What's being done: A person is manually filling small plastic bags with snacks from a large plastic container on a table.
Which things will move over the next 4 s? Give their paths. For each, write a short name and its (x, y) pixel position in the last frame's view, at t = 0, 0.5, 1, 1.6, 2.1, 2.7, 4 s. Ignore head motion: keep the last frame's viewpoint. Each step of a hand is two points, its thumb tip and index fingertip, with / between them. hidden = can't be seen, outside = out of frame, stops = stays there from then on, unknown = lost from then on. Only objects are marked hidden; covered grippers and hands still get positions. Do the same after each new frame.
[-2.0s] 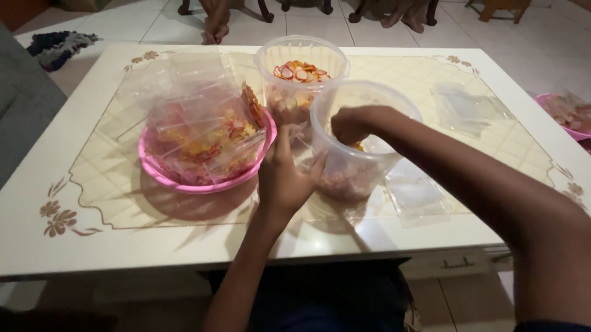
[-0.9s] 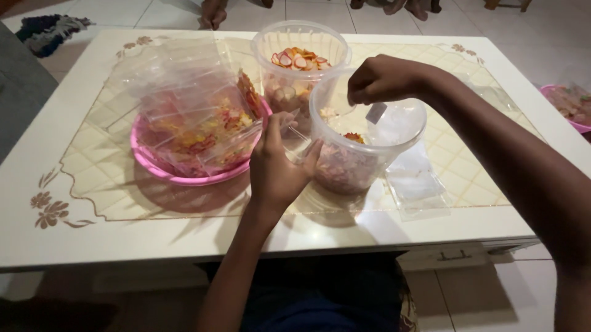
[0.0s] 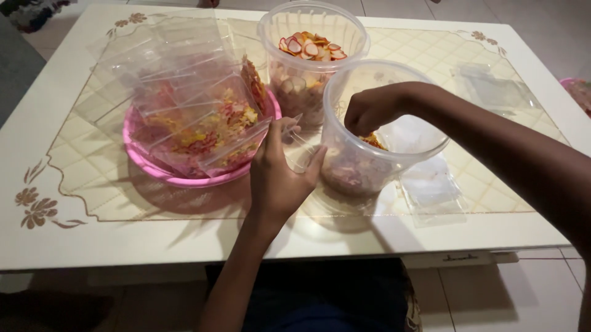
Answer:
small clear plastic snack bag: (299, 150) (304, 151) (310, 146) (311, 146) (304, 155) (310, 152) (312, 158)
small spoon: (355, 117) (355, 122) (363, 99) hidden hidden (356, 117) hidden
left hand: (324, 150)/(293, 121) (328, 150)/(298, 118) (333, 148)/(304, 118) (336, 149)/(307, 119) (328, 151)/(299, 122) (340, 152)/(310, 121) (339, 159)/(312, 129)
right hand: (362, 135)/(363, 136) (367, 114)/(363, 120) (387, 87)/(382, 100) (388, 92)/(387, 98) (358, 153)/(358, 149) (368, 112)/(375, 117) (353, 136)/(357, 133)

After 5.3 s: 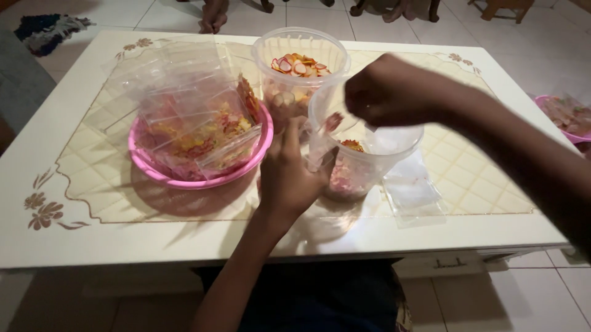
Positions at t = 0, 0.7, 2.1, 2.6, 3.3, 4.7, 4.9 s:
small clear plastic snack bag: (317, 155) (294, 212) (309, 206) (315, 216) (279, 207) (293, 161) (294, 161)
left hand: (336, 154)/(308, 123) (262, 151)/(305, 129) (318, 224)/(314, 229) (325, 231)/(322, 237) (304, 198)/(300, 134) (317, 170)/(303, 129) (318, 170)/(303, 128)
right hand: (369, 110)/(365, 119) (341, 96)/(338, 101) (315, 249)/(317, 242) (322, 251)/(319, 243) (367, 197)/(368, 177) (342, 154)/(347, 157) (345, 146)/(355, 150)

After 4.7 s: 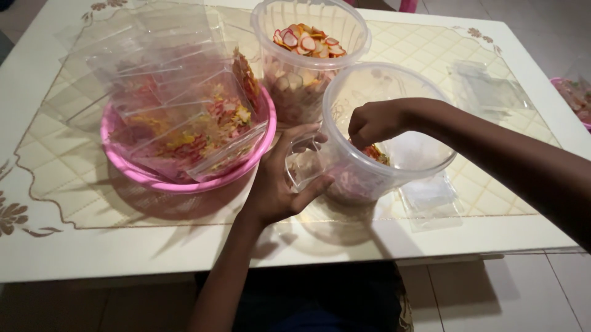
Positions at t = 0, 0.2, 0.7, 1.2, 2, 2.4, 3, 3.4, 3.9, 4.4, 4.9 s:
small clear plastic snack bag: (304, 166) (305, 166) (313, 161) (323, 163) (321, 163) (310, 161) (312, 168) (325, 171) (331, 170) (319, 239) (325, 218)
small spoon: hidden hidden (366, 113) (396, 119) hidden hidden hidden (368, 122) hidden hidden hidden
left hand: (332, 177)/(317, 126) (334, 178)/(318, 126) (346, 168)/(324, 122) (350, 168)/(327, 126) (350, 173)/(328, 127) (336, 168)/(314, 121) (343, 173)/(320, 127) (355, 173)/(331, 126) (355, 172)/(330, 124) (288, 172)/(319, 127) (321, 198)/(344, 143)
right hand: (353, 148)/(358, 150) (360, 141)/(369, 144) (380, 117)/(391, 127) (424, 113)/(432, 126) (417, 103)/(431, 102) (358, 154)/(359, 147) (367, 140)/(378, 148) (387, 116)/(393, 129) (396, 128)/(403, 127) (394, 109)/(393, 106) (320, 255)/(329, 246)

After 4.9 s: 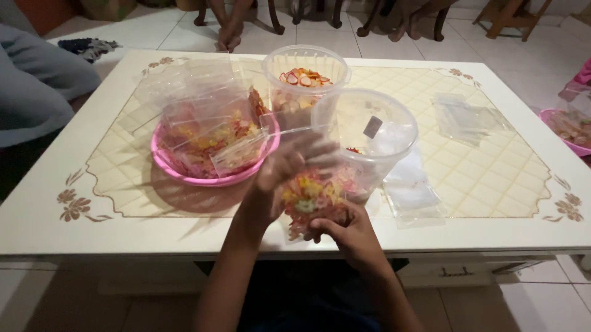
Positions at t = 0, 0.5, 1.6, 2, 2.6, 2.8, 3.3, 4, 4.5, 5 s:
small clear plastic snack bag: (309, 189) (310, 189) (307, 192) (300, 197) (304, 197) (305, 196) (289, 202) (299, 150) (297, 151) (293, 150)
left hand: (299, 161)/(321, 134) (317, 196)/(311, 192) (313, 193)/(304, 202) (301, 183)/(309, 189) (303, 192)/(300, 187) (317, 210)/(315, 197) (266, 165)/(307, 157) (322, 170)/(302, 120) (322, 170)/(305, 123) (314, 162)/(299, 122)
right hand: (309, 224)/(316, 219) (307, 223)/(311, 221) (296, 224)/(313, 237) (303, 223)/(310, 234) (304, 233)/(315, 236) (312, 222)/(316, 229) (308, 237)/(312, 238) (356, 166)/(355, 165) (348, 158)/(346, 159) (353, 148)/(361, 151)

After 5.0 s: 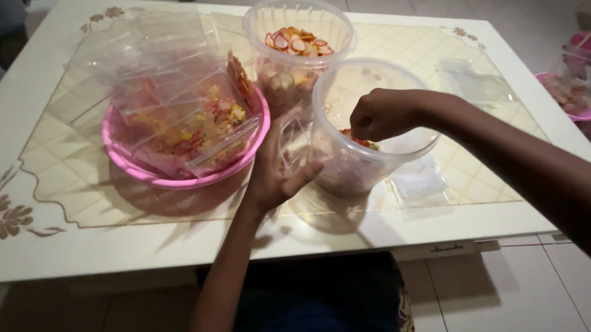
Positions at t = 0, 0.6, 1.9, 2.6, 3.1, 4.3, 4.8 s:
small clear plastic snack bag: (294, 148) (302, 148) (322, 146) (303, 209) (326, 198) (295, 191) (295, 201)
left hand: (322, 164)/(300, 110) (335, 150)/(307, 114) (355, 152)/(322, 119) (234, 145)/(302, 108) (331, 213)/(333, 191) (297, 201)/(293, 202) (302, 196)/(302, 195)
right hand: (361, 135)/(370, 138) (386, 111)/(386, 118) (391, 105)/(395, 108) (386, 195)/(389, 197) (325, 232)/(317, 233) (300, 215)/(305, 221) (298, 224)/(305, 230)

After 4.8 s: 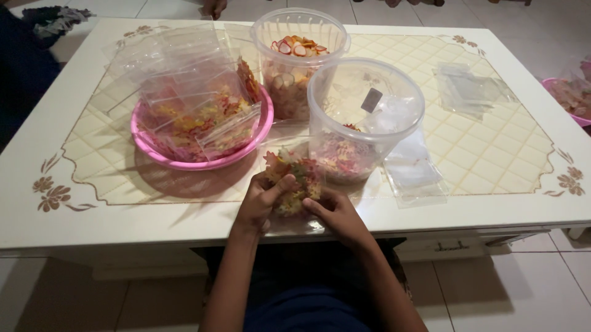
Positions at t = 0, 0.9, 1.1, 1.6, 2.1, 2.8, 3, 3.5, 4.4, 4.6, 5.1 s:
small clear plastic snack bag: (292, 180) (308, 165) (309, 163) (307, 165) (304, 179) stops
left hand: (298, 174)/(298, 175) (309, 197)/(306, 162) (303, 186)/(304, 182) (309, 192)/(309, 178) (308, 180)/(310, 177) (311, 182)/(308, 177) (303, 190)/(305, 184) (304, 172)/(299, 192) (311, 182)/(308, 178) (305, 177)/(305, 175) (308, 179)/(308, 177)

